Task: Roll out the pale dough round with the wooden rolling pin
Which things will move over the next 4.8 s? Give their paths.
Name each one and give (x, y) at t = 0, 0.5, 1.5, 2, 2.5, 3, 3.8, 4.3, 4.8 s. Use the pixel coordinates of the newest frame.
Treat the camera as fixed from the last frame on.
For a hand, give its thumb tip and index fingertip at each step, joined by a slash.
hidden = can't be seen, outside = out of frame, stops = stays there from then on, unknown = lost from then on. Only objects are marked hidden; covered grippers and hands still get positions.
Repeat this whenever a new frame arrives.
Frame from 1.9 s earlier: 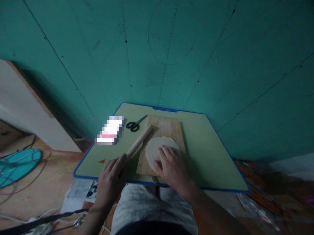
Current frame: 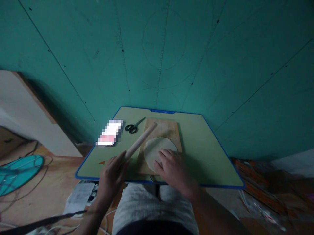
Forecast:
wooden rolling pin: (134, 148) (151, 156) (155, 144) (156, 143) (158, 146) (159, 137) (158, 149) (159, 139) (159, 137)
left hand: (127, 163)/(128, 154) (142, 159)/(147, 154) (153, 130)/(151, 129) (154, 129)/(150, 128) (153, 138)/(151, 137) (152, 122)/(151, 123) (152, 139)/(151, 137) (155, 126)/(153, 127) (155, 122)/(154, 122)
right hand: (157, 161)/(157, 159) (173, 149)/(170, 141) (171, 135)/(171, 129) (174, 132)/(171, 129) (166, 140)/(168, 138) (166, 125)/(165, 125) (165, 155)/(166, 142) (165, 134)/(167, 129) (166, 128)/(167, 124)

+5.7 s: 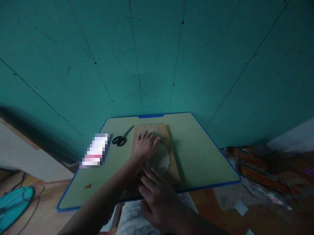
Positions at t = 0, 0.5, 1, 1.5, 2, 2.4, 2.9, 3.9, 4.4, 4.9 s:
wooden rolling pin: (147, 166) (153, 166) (155, 169) (164, 165) (162, 160) (160, 162) (166, 148) (160, 148) (161, 140) (160, 145)
left hand: (158, 139)/(157, 139) (160, 141)/(161, 139) (164, 146)/(165, 141) (175, 137)/(172, 136) (170, 136)/(167, 136) (155, 145)/(156, 138) (163, 129)/(162, 130) (156, 135)/(154, 132) (157, 123)/(155, 124) (155, 130)/(155, 127)
right hand: (138, 204)/(136, 188) (160, 196)/(146, 177) (138, 207)/(138, 208) (161, 199)/(165, 211) (165, 182)/(159, 171) (164, 168)/(166, 155) (179, 141)/(179, 140) (167, 143)/(171, 139) (170, 130)/(174, 130) (168, 141)/(170, 134)

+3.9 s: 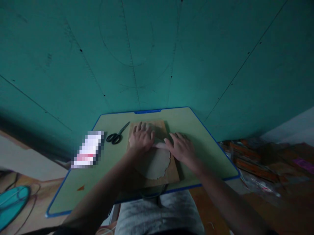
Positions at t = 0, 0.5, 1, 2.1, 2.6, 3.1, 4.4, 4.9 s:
wooden rolling pin: (158, 144) (159, 137) (158, 141) (146, 165) (156, 166) (149, 165) (145, 171) (143, 174)
left hand: (153, 131)/(151, 128) (154, 119)/(152, 119) (152, 126)/(152, 123) (156, 136)/(160, 136) (176, 136)/(173, 135) (160, 139)/(162, 135) (164, 138)/(167, 139) (173, 142)/(174, 142)
right hand: (165, 139)/(169, 135) (168, 126)/(172, 126) (166, 137)/(168, 130) (117, 211)/(126, 207) (138, 213)/(148, 220) (123, 215)/(130, 202) outside/(91, 226) (81, 230)/(89, 218)

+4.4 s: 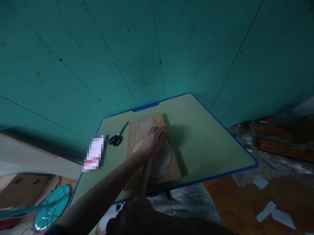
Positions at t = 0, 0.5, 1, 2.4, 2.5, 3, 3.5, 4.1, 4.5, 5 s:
wooden rolling pin: (146, 170) (145, 173) (147, 173) (184, 160) (174, 153) (141, 151) (142, 161) (143, 166) (153, 169) (144, 170)
left hand: (163, 133)/(167, 134) (173, 136)/(175, 136) (166, 135)/(171, 132) (141, 128)/(141, 129) (136, 128)/(137, 130) (136, 157)/(133, 159) (132, 168)/(132, 171) (141, 182)/(136, 166) (156, 201)/(151, 178) (137, 210)/(137, 187)
right hand: outside/(103, 224) (93, 228)/(101, 217) (108, 228)/(116, 214) (280, 141)/(256, 166) (234, 124)/(227, 143) (158, 116)/(160, 121) (136, 129)/(139, 129) (144, 138)/(143, 130) (156, 143)/(151, 133) (128, 140)/(133, 133)

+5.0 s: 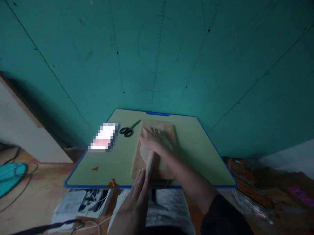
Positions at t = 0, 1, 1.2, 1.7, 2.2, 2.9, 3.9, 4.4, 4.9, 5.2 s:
wooden rolling pin: (150, 164) (167, 162) (165, 162) (151, 154) (151, 142) (150, 157) (155, 149) (155, 142) (154, 143) (156, 140)
left hand: (136, 198)/(148, 175) (179, 207)/(188, 185) (149, 188)/(169, 168) (145, 153)/(141, 143) (144, 125)/(141, 127) (144, 154)/(140, 147) (156, 141)/(150, 136) (154, 128)/(149, 132) (152, 132)/(149, 133) (151, 132)/(148, 132)
right hand: (140, 134)/(143, 130) (168, 140)/(166, 131) (171, 141)/(170, 133) (169, 142)/(167, 136) (165, 126)/(165, 126) (162, 152)/(162, 147) (166, 140)/(167, 138) (168, 130)/(167, 133) (176, 132)/(172, 131) (186, 158)/(180, 152)

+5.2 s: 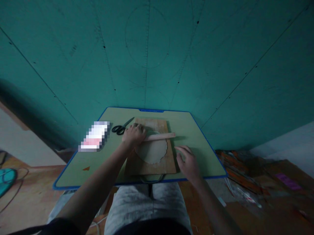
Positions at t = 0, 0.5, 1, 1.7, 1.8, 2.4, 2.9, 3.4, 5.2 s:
right hand: (179, 153)/(174, 148) (178, 158)/(170, 152) (174, 163)/(165, 156) (173, 160)/(169, 157) (172, 162)/(167, 156) (171, 165)/(165, 159) (170, 165)/(164, 158) (176, 155)/(176, 155) unknown

